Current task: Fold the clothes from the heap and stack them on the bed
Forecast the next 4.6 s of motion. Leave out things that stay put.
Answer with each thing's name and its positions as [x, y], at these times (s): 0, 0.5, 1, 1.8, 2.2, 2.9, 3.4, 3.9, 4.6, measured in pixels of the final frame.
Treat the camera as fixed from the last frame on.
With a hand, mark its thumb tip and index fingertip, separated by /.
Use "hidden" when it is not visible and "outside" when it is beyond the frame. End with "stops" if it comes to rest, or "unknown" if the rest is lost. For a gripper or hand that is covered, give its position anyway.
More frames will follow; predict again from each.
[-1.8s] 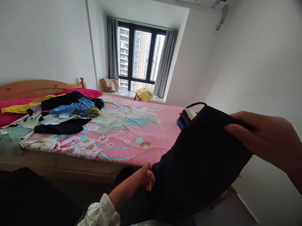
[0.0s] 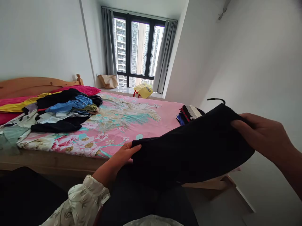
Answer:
black drawstring shorts: [191, 151] [177, 155] [139, 120] [132, 134] [145, 141] [155, 147] [155, 147] [154, 146] [153, 144]
left hand: [143, 146]/[144, 147] [132, 140]/[132, 146] [124, 126]/[120, 129] [119, 147]/[116, 151] [130, 155]/[131, 157] [123, 146]/[119, 144] [136, 143]/[139, 141] [157, 141]/[157, 137] [165, 140]/[161, 133]
right hand: [233, 122]/[233, 124] [208, 130]/[205, 127] [177, 123]/[176, 124] [155, 132]/[155, 135] [170, 140]/[169, 141] [181, 146]/[179, 149] [180, 146]/[179, 149] [180, 144]/[179, 146] [183, 143]/[180, 143]

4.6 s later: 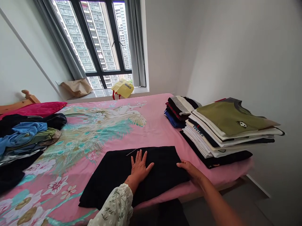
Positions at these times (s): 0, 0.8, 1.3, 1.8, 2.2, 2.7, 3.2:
black drawstring shorts: [137, 175] [117, 185] [117, 186] [116, 188] [117, 183] [119, 183] [120, 183]
left hand: [152, 163]/[146, 152] [128, 203]/[132, 192] unknown
right hand: [177, 165]/[172, 163] [125, 167]/[135, 149] [99, 179]/[113, 158] [143, 159]/[146, 154] [161, 165]/[162, 160] [161, 164]/[161, 159] [143, 191]/[143, 191]

